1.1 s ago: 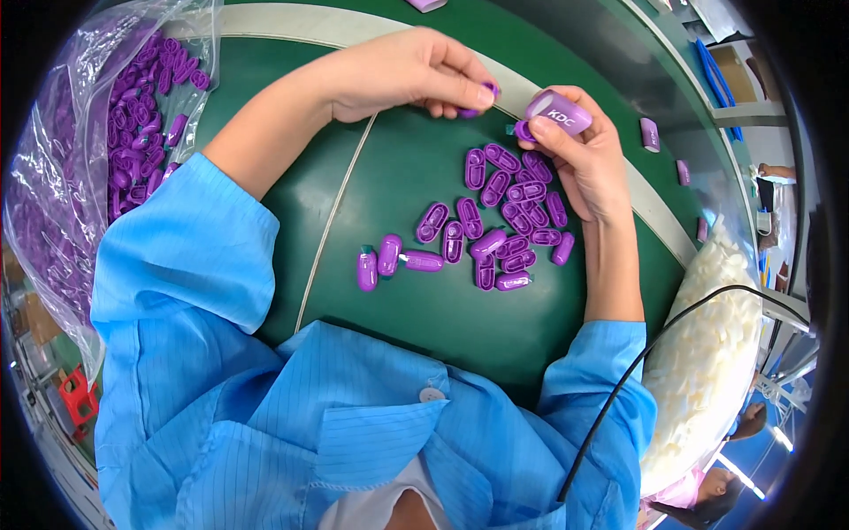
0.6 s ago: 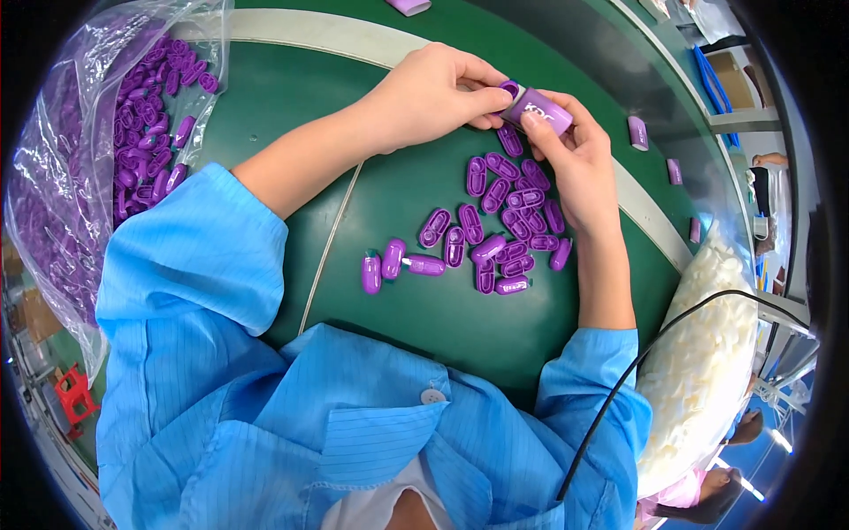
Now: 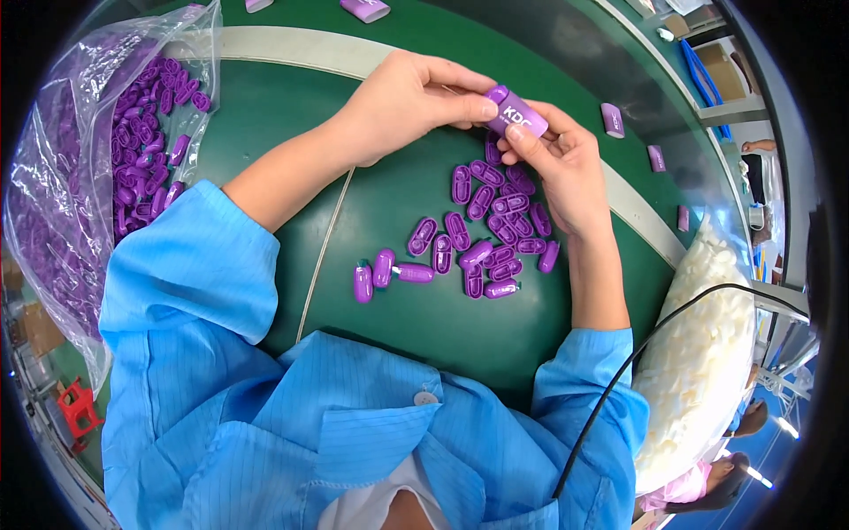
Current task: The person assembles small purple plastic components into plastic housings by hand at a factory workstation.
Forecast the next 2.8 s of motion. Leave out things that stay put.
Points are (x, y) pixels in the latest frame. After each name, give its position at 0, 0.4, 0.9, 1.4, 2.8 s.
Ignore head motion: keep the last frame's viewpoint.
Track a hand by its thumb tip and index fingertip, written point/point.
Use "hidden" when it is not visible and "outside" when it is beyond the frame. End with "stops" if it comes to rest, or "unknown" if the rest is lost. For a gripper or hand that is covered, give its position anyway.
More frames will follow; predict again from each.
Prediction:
purple KDC housing: (517, 117) (517, 116) (518, 124) (477, 64) (414, 23)
purple oval end cap: (495, 97) (492, 98) (496, 109) hidden (395, 16)
purple oval end cap: (494, 150) (494, 150) (494, 150) (494, 150) (491, 99)
purple KDC housing: (613, 119) (613, 119) (613, 119) (613, 119) (521, 120)
left hand: (488, 110)/(495, 92) (483, 110)/(489, 93) (490, 131)/(501, 98) (471, 62)/(467, 45) (488, 110)/(491, 93)
right hand: (508, 129)/(502, 104) (505, 131)/(504, 104) (508, 140)/(512, 109) (542, 86)/(548, 72) (511, 128)/(509, 106)

